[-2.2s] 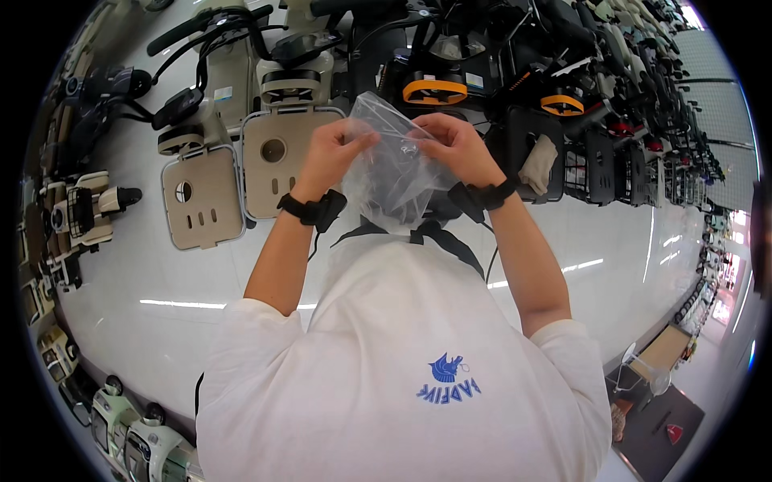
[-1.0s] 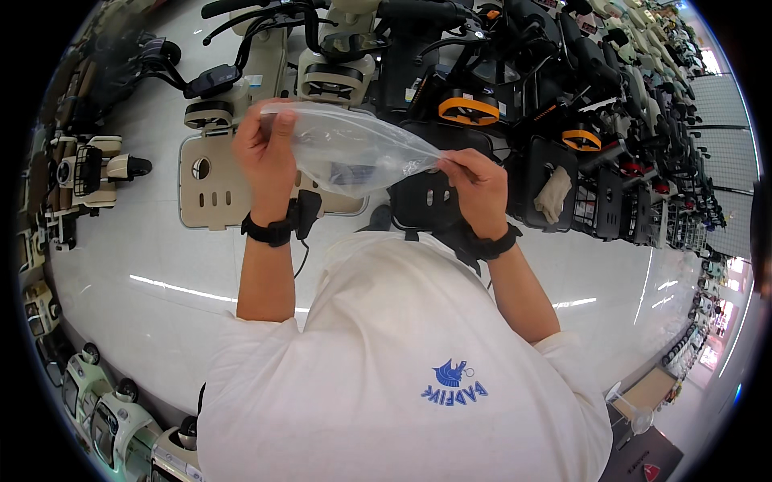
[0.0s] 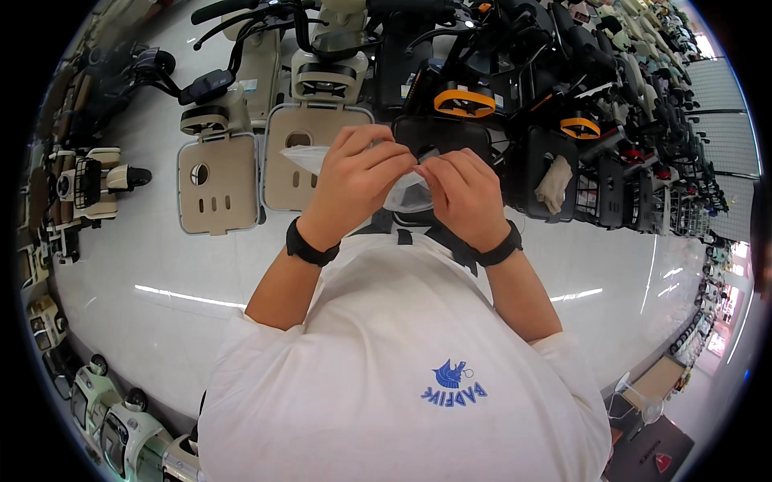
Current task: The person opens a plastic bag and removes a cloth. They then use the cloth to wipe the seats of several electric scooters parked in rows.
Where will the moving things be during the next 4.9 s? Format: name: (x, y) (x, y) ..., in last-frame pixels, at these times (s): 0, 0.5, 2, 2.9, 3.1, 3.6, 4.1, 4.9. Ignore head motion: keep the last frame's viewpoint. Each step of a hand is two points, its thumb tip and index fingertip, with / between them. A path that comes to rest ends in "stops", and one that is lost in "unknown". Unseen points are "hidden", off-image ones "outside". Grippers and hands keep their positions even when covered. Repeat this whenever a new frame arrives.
clear plastic zip bag: (392, 184) (396, 192) (413, 192) (418, 188) (420, 187) stops
left hand: (401, 171)/(407, 162) (408, 184)/(412, 176) (418, 180)/(418, 173) (419, 174)/(420, 171) (419, 174)/(420, 171) (425, 179)/(424, 177) stops
right hand: (422, 171)/(427, 168) (426, 188)/(427, 180) (435, 181)/(436, 177) (440, 180)/(443, 171) (444, 182)/(444, 173) stops

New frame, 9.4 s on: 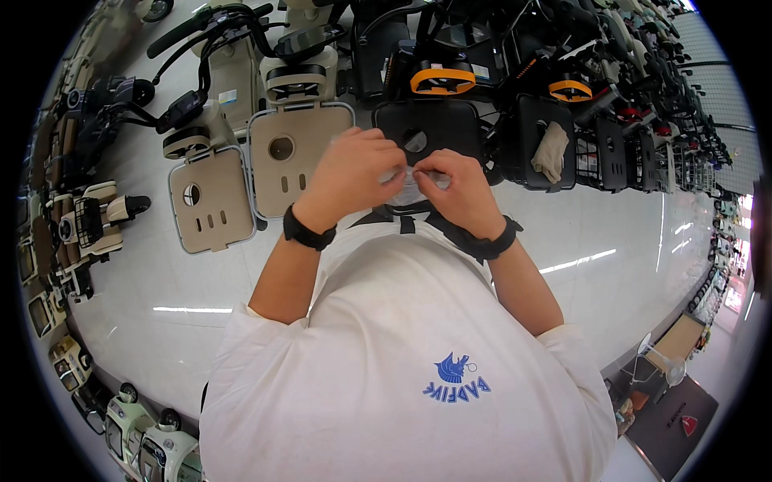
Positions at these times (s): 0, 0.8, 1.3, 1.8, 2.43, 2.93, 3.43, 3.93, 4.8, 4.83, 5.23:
clear plastic zip bag: (407, 189) (393, 172) (399, 173) (403, 181) (401, 185) (398, 186) (402, 184) (406, 190) stops
left hand: (393, 173)/(393, 168) (373, 152)/(374, 144) (387, 163)/(389, 161) (395, 169)/(397, 168) (398, 172)/(392, 170) (392, 172)/(387, 170) (395, 171)/(392, 170) (399, 174)/(396, 172) stops

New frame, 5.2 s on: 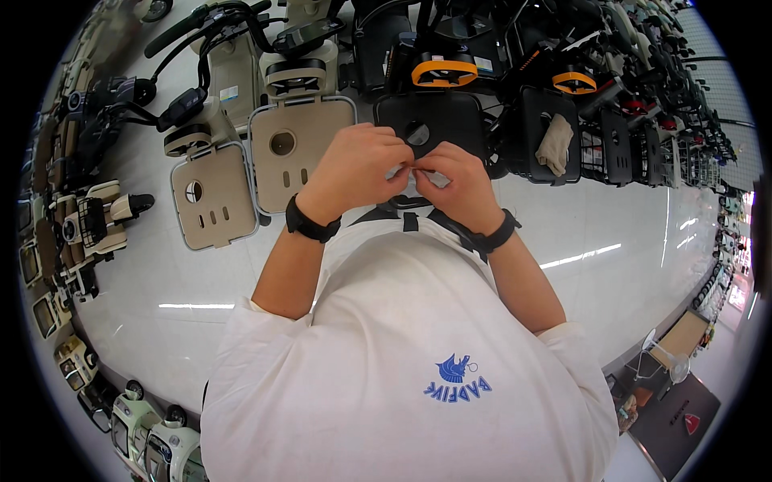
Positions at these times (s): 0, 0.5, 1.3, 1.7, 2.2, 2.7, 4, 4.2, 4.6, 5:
clear plastic zip bag: (409, 186) (411, 186) (412, 182) (409, 184) (409, 166) (409, 177) (413, 168) (413, 164) (413, 175) (415, 171)
left hand: (400, 171)/(401, 166) (402, 172)/(403, 169) (402, 172)/(402, 169) (397, 167)/(401, 163) (395, 165)/(399, 164) (400, 162)/(403, 159) (399, 156)/(401, 151) (396, 155)/(398, 150) (401, 160)/(401, 157) (402, 160)/(401, 157)

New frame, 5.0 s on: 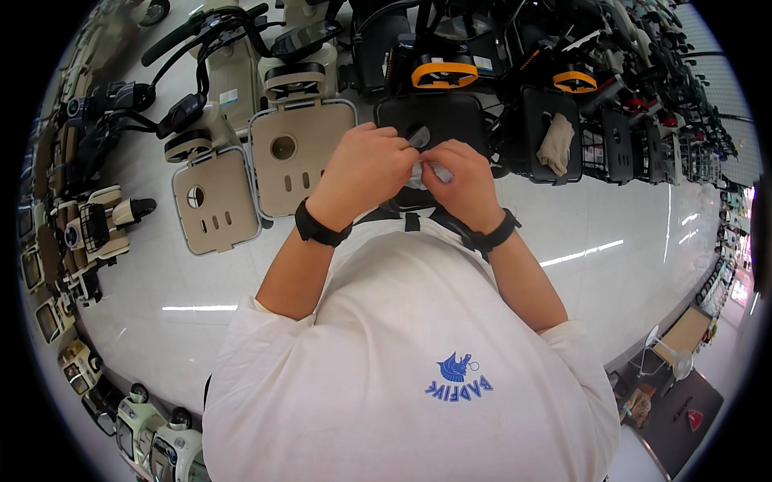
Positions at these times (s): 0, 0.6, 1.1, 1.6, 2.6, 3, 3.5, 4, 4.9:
clear plastic zip bag: (416, 176) (416, 175) (421, 165) (423, 170) (419, 174) (422, 169) (418, 171) (414, 164) (418, 159)
left hand: (402, 166)/(402, 162) (401, 162)/(399, 161) (407, 163)/(403, 162) (412, 163)/(409, 161) (407, 164)/(401, 164) (408, 162)/(407, 159) (408, 161)/(411, 158) (385, 144)/(381, 142) (359, 140)/(357, 137)
right hand: (426, 167)/(425, 161) (432, 167)/(430, 161) (429, 165)/(427, 157) (433, 165)/(429, 157) (438, 169)/(434, 162) (442, 167)/(437, 160) (435, 164)/(434, 160) (454, 156)/(457, 151) (477, 152)/(480, 148)

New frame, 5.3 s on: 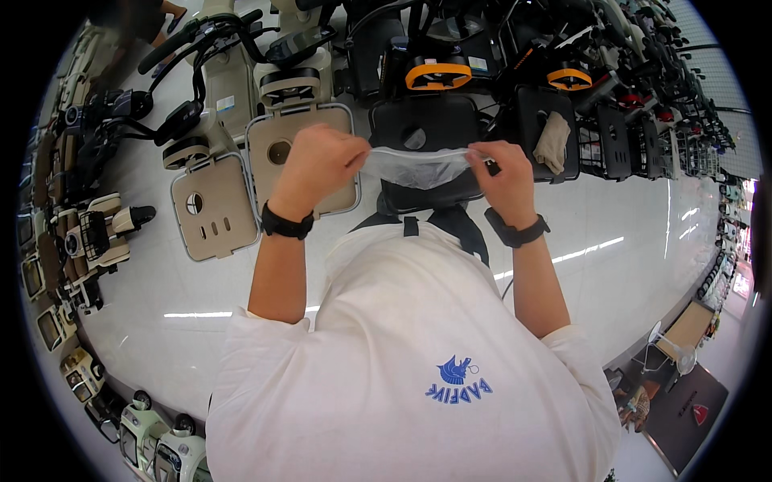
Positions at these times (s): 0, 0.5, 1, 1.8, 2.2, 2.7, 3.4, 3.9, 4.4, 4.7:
clear plastic zip bag: (416, 167) (402, 176) (418, 150) (434, 148) (409, 132) (300, 157) (303, 152) (297, 163) stops
beige cloth: (551, 141) (551, 141) (551, 141) (551, 141) (551, 141) (551, 141) (551, 141) (554, 136) (547, 142) (523, 149)
left hand: (362, 156)/(361, 154) (380, 162)/(379, 156) (338, 156)/(339, 150) (378, 168)/(385, 141) (333, 160)/(344, 146) (268, 205)/(277, 180) (292, 202)/(293, 187) (347, 210)/(351, 200) (360, 285)/(360, 279) (359, 298)/(360, 293)
right hand: (466, 158)/(469, 147) (430, 170)/(428, 166) (494, 129)/(489, 125) (515, 133)/(507, 133) (481, 155)/(481, 145) (486, 176)/(485, 171) (547, 187)/(552, 183) (543, 136)/(559, 138) (535, 138)/(548, 136) (517, 136)/(528, 127)

